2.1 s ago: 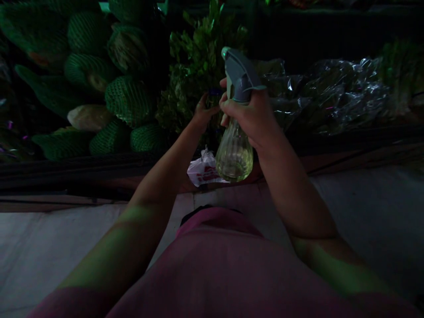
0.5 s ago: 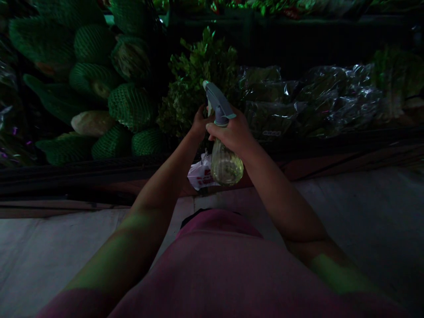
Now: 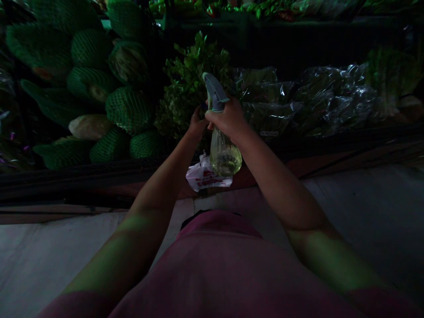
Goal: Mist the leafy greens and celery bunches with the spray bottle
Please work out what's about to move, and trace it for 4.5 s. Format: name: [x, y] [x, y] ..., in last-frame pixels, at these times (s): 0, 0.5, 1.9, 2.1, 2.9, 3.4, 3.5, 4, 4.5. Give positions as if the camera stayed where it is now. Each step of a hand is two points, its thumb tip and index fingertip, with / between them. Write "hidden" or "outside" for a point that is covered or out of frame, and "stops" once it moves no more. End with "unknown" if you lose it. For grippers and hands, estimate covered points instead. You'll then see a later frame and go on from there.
clear spray bottle with grey trigger: [223, 133] [236, 128] [228, 143] [229, 148] [238, 138] [229, 131] [227, 132] [224, 141] [232, 144]
leafy celery bunch with blue band: hidden [201, 83] hidden [203, 84] [205, 87] [206, 92] [206, 92] [205, 90] hidden
right hand: [204, 113]/[203, 105] [223, 105]/[221, 94] [214, 125]/[209, 111] [214, 132]/[209, 118] [229, 118]/[228, 106] [215, 112]/[212, 100] [213, 114]/[210, 101] [210, 125]/[205, 110] [220, 127]/[218, 113]

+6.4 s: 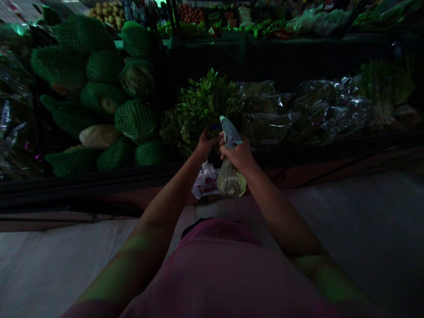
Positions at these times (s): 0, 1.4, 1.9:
clear spray bottle with grey trigger: [231, 163] [236, 159] [240, 159]
right hand: [220, 147]/[219, 137] [228, 140]/[229, 128] [232, 142]/[233, 129]

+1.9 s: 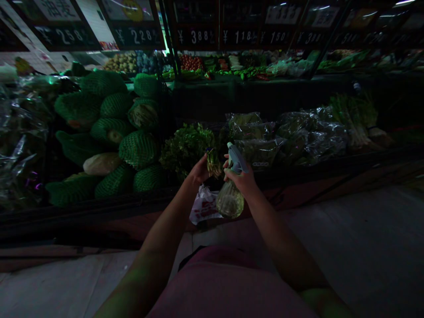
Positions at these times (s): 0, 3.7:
clear spray bottle with grey trigger: [232, 185] [217, 181]
leafy celery bunch with blue band: [204, 148] [193, 135]
left hand: [206, 155]/[215, 158] [203, 151]/[192, 146]
right hand: [224, 170]/[225, 158] [205, 160]/[203, 152]

